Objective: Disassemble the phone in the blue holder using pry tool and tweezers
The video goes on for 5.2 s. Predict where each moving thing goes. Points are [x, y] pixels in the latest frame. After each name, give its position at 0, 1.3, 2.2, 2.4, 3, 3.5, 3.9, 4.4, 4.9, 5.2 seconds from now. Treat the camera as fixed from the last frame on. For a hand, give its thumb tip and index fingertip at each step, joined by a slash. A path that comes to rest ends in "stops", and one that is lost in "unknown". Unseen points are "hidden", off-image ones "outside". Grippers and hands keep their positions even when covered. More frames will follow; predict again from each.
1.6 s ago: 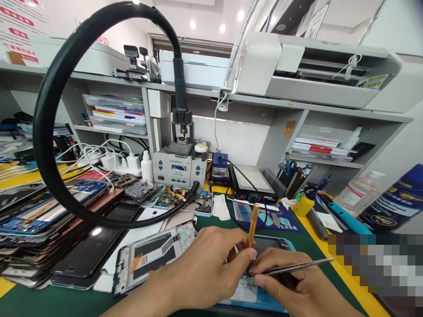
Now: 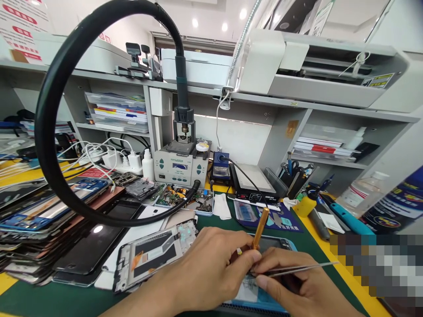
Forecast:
gold-handled pry tool: [257, 238] [253, 233] [252, 233] [252, 233] [251, 234] [253, 236] [251, 233] [251, 234] [249, 233] [245, 231]
metal tweezers: [295, 269] [290, 254] [292, 261] stops
left hand: [256, 253]/[255, 268] [254, 247]/[244, 263] [258, 250]/[244, 263] [256, 248]/[241, 261] [257, 249]/[239, 261] [257, 252]/[241, 263] [256, 250]/[240, 261] [258, 250]/[242, 264] [255, 251]/[248, 260] [255, 243]/[248, 256]
right hand: [256, 274]/[252, 281] [260, 257]/[258, 274] [256, 265]/[256, 280] [257, 264]/[259, 281] [258, 267]/[257, 281] [257, 265]/[257, 281] [256, 264]/[251, 272] [259, 264]/[253, 271] [262, 257]/[253, 262] [261, 256]/[253, 259]

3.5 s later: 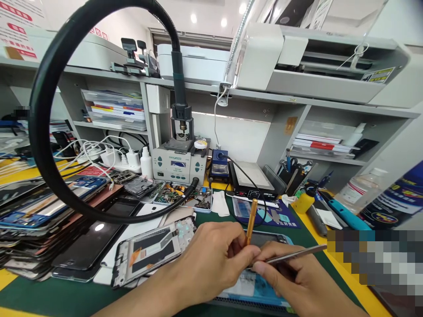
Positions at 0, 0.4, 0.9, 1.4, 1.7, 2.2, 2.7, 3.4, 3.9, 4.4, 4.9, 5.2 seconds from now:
gold-handled pry tool: [250, 232] [248, 229] [248, 229] [246, 229] [242, 227] [242, 227] [252, 238] [249, 240] stops
left hand: [253, 247]/[237, 258] [253, 245]/[237, 256] [255, 245]/[239, 259] [252, 246]/[245, 255] [251, 238]/[244, 251] [246, 235]/[234, 254] [253, 248]/[241, 264] [255, 255]/[251, 259] [251, 252]/[243, 266] [254, 256]/[243, 266] stops
right hand: [253, 260]/[254, 275] [253, 259]/[248, 267] [255, 259]/[249, 266] [259, 252]/[250, 257] [258, 251]/[250, 254] [265, 247]/[261, 260] [262, 250]/[257, 266] [259, 252]/[255, 267] [262, 252]/[258, 271] [260, 251]/[260, 273] [264, 254]/[261, 276] [262, 255]/[262, 278]

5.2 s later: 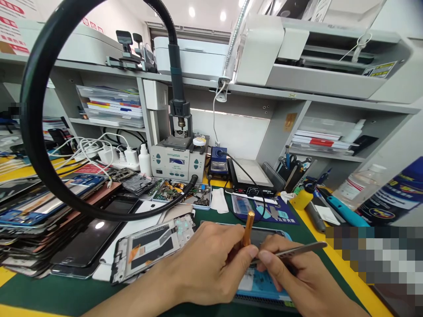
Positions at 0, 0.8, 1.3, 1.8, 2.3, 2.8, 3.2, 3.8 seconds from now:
metal tweezers: [289, 253] [292, 257] [295, 259] [292, 257] [293, 257] [293, 256] [295, 262] [297, 262]
right hand: [261, 251]/[261, 274] [261, 257]/[262, 275] [261, 253]/[264, 279] [261, 254]/[261, 276] [262, 253]/[263, 281] [262, 251]/[262, 276] [264, 254]/[270, 286] [263, 254]/[270, 285]

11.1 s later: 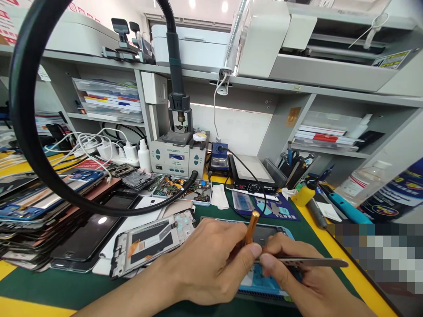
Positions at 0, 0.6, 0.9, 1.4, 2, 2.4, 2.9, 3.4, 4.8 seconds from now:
gold-handled pry tool: [249, 237] [249, 237] [249, 237] [249, 237] [249, 237] [249, 237] [249, 237] [249, 237] [236, 230]
metal tweezers: [301, 262] [302, 263] [302, 263] [302, 264] [302, 264] [302, 263] [302, 264] [303, 266] [289, 253]
left hand: [256, 248]/[248, 260] [255, 249]/[246, 261] [256, 248]/[248, 260] [255, 248]/[247, 261] [256, 249]/[248, 260] [255, 247]/[247, 260] [255, 247]/[248, 260] [255, 249]/[248, 261] [241, 244]/[249, 241]
right hand: [264, 253]/[268, 276] [262, 255]/[265, 275] [263, 256]/[266, 277] [263, 257]/[266, 275] [262, 254]/[265, 274] [262, 256]/[266, 276] [262, 255]/[267, 275] [263, 258]/[269, 283] [260, 247]/[263, 265]

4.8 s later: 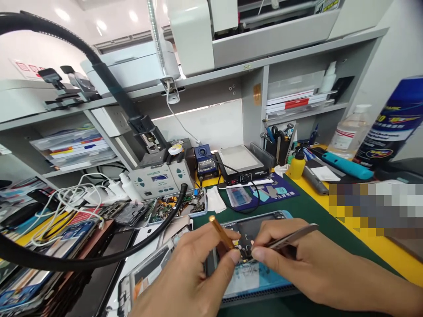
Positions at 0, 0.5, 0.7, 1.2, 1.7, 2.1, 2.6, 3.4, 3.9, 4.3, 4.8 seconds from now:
gold-handled pry tool: [225, 239] [209, 250] [206, 249] [205, 250] [207, 252] stops
metal tweezers: [283, 243] [283, 241] [285, 239] [291, 233] [292, 232] [292, 233] [293, 234] stops
left hand: [232, 252]/[242, 244] [219, 255]/[226, 258] [216, 253]/[221, 249] [216, 257]/[219, 249] [216, 256]/[219, 250] [218, 254]/[221, 249] [218, 257]/[223, 250] [221, 258]/[226, 256] [221, 259]/[228, 258] [222, 256]/[228, 258] [223, 256]/[226, 254]
right hand: [252, 248]/[262, 265] [258, 257]/[253, 262] [262, 254]/[260, 261] [268, 248]/[270, 255] [269, 248]/[269, 252] [268, 249]/[270, 253] [270, 251]/[271, 253] [268, 250]/[271, 254] [267, 250]/[269, 251] [269, 253]/[272, 254] [270, 254]/[275, 256]

